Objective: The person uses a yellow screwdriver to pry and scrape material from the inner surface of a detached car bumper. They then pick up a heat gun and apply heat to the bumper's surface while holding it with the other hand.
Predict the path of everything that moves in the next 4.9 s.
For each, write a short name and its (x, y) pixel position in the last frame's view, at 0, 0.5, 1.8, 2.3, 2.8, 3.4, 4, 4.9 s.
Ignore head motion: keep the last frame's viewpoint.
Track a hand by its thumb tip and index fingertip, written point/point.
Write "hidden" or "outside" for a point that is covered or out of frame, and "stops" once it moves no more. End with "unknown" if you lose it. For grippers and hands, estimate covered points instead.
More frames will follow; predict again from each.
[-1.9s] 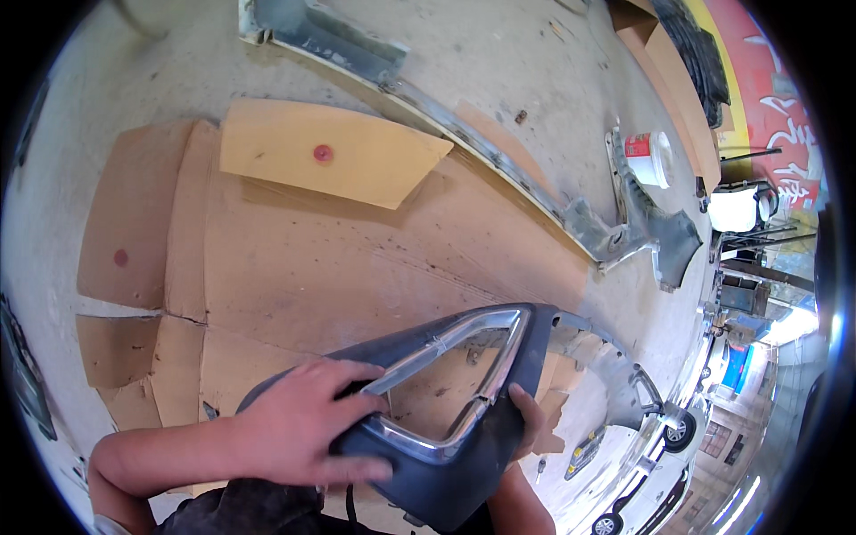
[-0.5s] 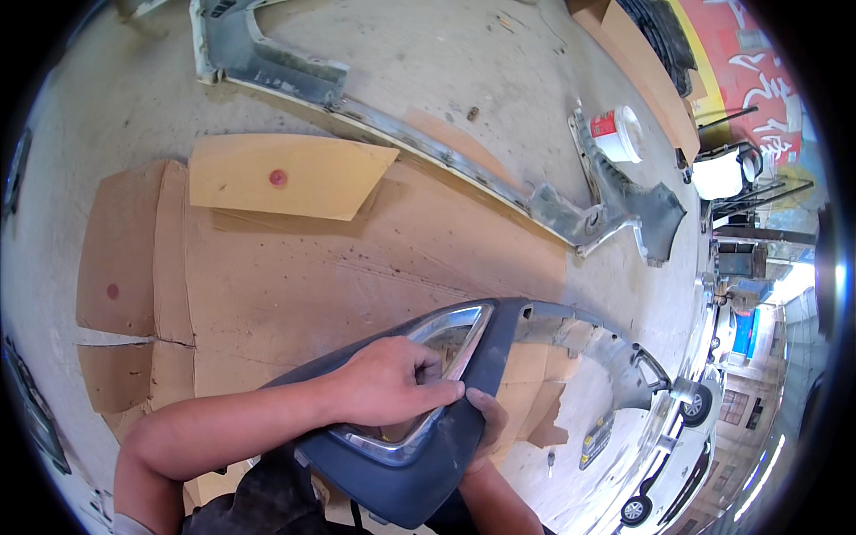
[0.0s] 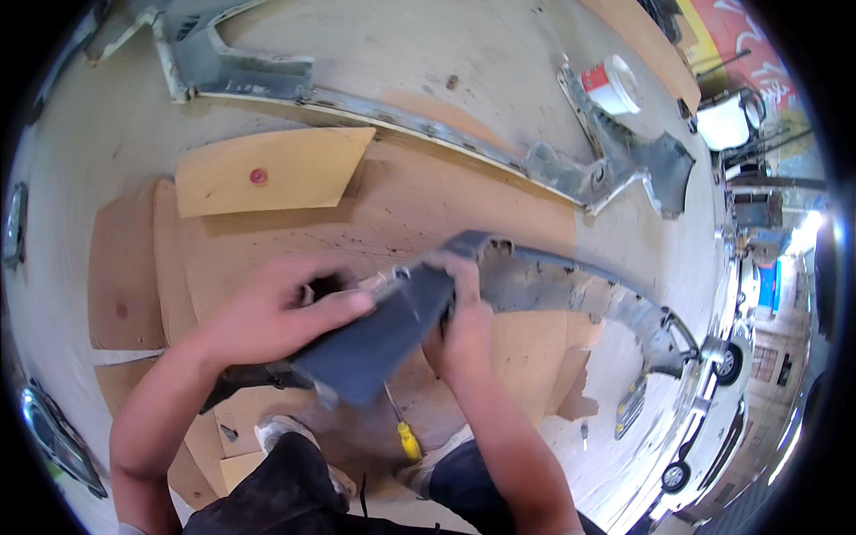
dark gray bumper with chrome trim: (492, 278) (472, 274) (482, 273) stops
yellow screwdriver: (404, 429) (404, 429) (404, 429) (394, 402) (413, 419) (399, 430) (381, 444) (485, 450)
left hand: (368, 308)/(363, 288) (297, 257)/(287, 243) (125, 340)/(158, 344) (112, 282)/(138, 332) (167, 289)/(180, 304) (126, 312)/(140, 319) (273, 441)/(256, 437) (418, 422)/(457, 393)
right hand: (414, 303)/(444, 258) (445, 302)/(448, 293) (160, 451)/(107, 408) (391, 431)/(401, 413) (404, 421)/(410, 406) (335, 439)/(334, 428) (352, 420)/(355, 430) (493, 322)/(475, 312)

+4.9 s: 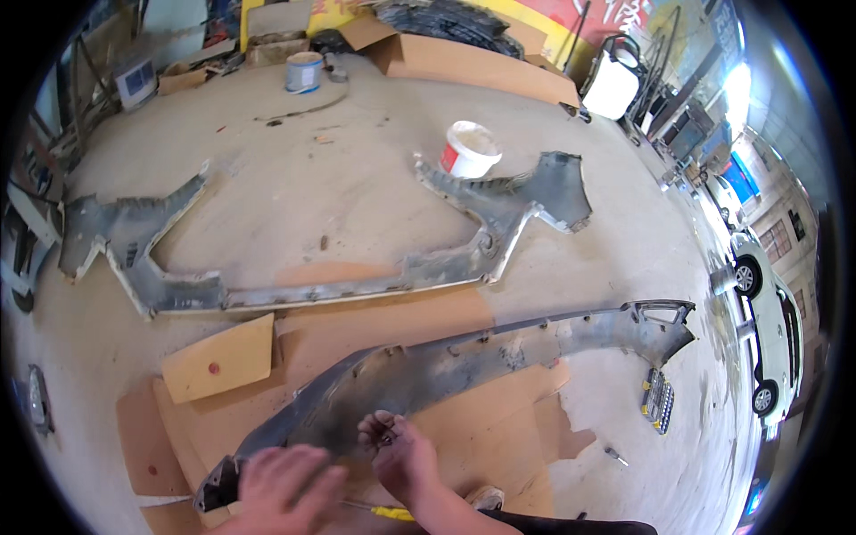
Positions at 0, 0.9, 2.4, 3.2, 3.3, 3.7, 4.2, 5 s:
dark gray bumper with chrome trim: (408, 379) (408, 379) (364, 376) (350, 387) (350, 387) (354, 381) (355, 380) (347, 382)
yellow screwdriver: (379, 510) hidden (252, 481) (221, 494) (211, 496) (199, 496) (175, 477) (197, 479)
left hand: (326, 496)/(325, 471) (248, 477)/(212, 433) (244, 401)/(239, 393) (246, 529)/(245, 515) outside/(237, 524) outside/(225, 523) (222, 523)/(210, 506) (249, 523)/(230, 503)
right hand: (399, 420)/(381, 418) (453, 248)/(452, 245) (289, 493)/(286, 492) (288, 472)/(289, 464) (297, 438)/(299, 424) (280, 394)/(290, 386) (279, 391)/(291, 385) (271, 384)/(289, 380)

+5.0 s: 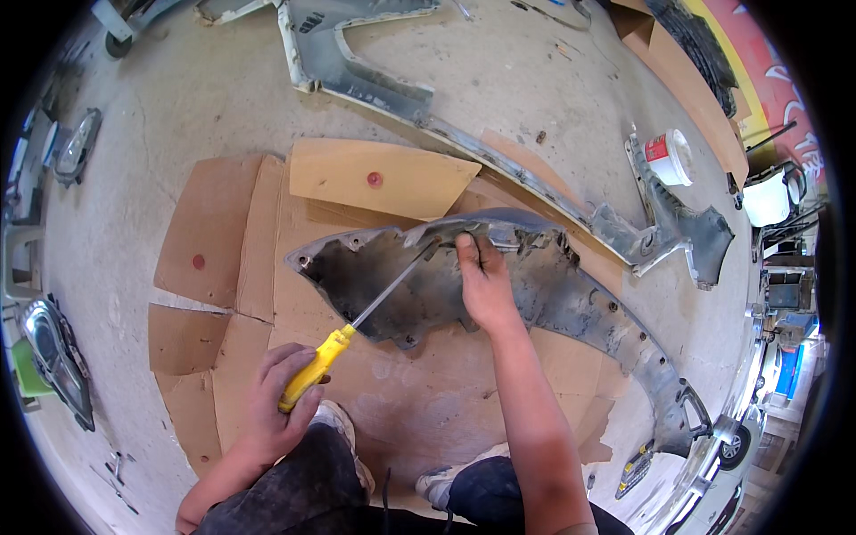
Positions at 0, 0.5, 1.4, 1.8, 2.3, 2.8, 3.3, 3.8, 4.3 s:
left hand: (318, 389)/(310, 355) (328, 385)/(320, 347) (339, 384)/(325, 345) (330, 374)/(327, 347) (326, 369)/(316, 347) (328, 359)/(324, 348) (337, 364)/(336, 360) (337, 368)/(342, 372) (343, 371)/(343, 374)

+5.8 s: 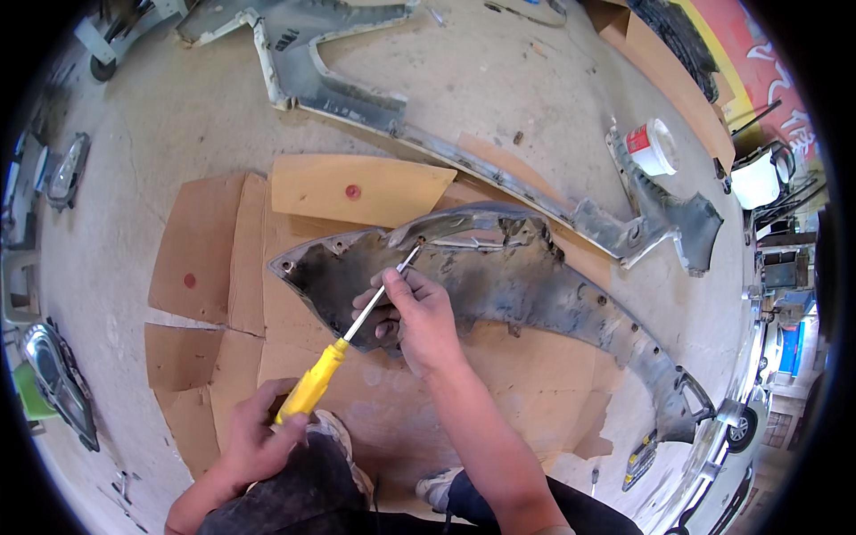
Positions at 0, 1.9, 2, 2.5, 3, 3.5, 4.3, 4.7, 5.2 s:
yellow screwdriver: (344, 342) (346, 331) (345, 331) (354, 339) (353, 360) (353, 396) (388, 364) (398, 354) (339, 335)
left hand: (300, 413)/(303, 388) (292, 384)/(307, 376) (295, 384)/(305, 375) (299, 372)/(334, 399) (335, 406)/(333, 418) (360, 404)/(355, 415) (368, 402)/(357, 409) (379, 401)/(363, 397) (299, 405)/(288, 355)
right hand: (391, 270)/(376, 283) (399, 252)/(389, 265) (399, 252)/(389, 265) (435, 233)/(413, 240) (420, 259)/(410, 265) (567, 319)/(558, 314) (566, 286)/(556, 287) (455, 336)/(442, 323) (518, 236)/(487, 220)

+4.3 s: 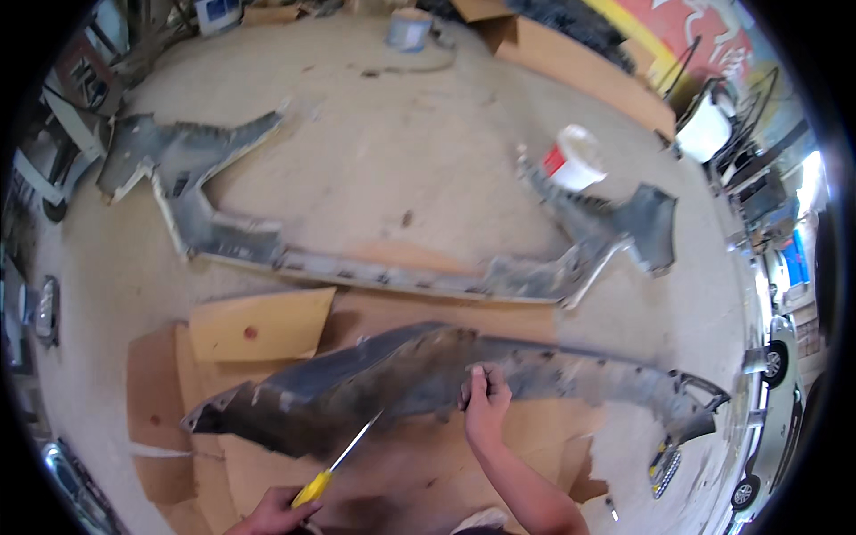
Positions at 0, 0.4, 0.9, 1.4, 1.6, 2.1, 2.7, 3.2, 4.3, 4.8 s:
yellow screwdriver: (329, 471) (327, 466) (247, 469) (280, 461) (278, 456) (282, 455) (278, 458) (270, 456) (267, 463) (273, 470)
left hand: (315, 506)/(312, 511) (317, 507)/(308, 503) (235, 518)/(215, 485) (263, 514)/(245, 482) (264, 511)/(244, 478) (265, 510)/(247, 477) (270, 520)/(264, 484) (269, 517)/(259, 485) (271, 531)/(265, 511) (274, 522)/(257, 507)
right hand: (480, 369)/(471, 371) (357, 452)/(349, 439) (373, 361)/(348, 347) (365, 364)/(342, 347) (366, 365)/(341, 347) (368, 360)/(341, 343) (367, 350)/(343, 341) (340, 335)/(316, 328) (319, 338)/(302, 329) (329, 341)/(310, 329)

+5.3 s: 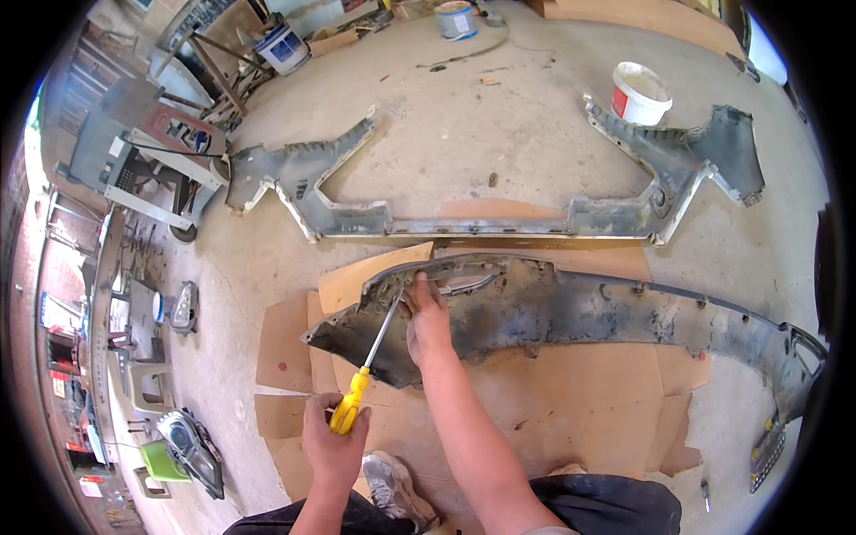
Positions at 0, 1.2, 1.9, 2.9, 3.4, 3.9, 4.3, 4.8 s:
yellow screwdriver: (365, 369) (374, 375) (376, 379) (371, 378) (371, 379) (372, 380) (375, 379) (386, 402)
left hand: (357, 407)/(341, 399) (363, 397)/(370, 403) (372, 401)/(378, 406) (362, 391)/(370, 400) (362, 388)/(370, 396) (365, 383)/(378, 392) (367, 383)/(383, 391) (381, 405)/(389, 412)
right hand: (423, 275)/(413, 272) (424, 277)/(412, 274) (425, 278)/(412, 275) (425, 278)/(411, 276) (425, 279)/(411, 276) (424, 278)/(412, 276) (411, 285)/(406, 292) (405, 297)/(404, 303)

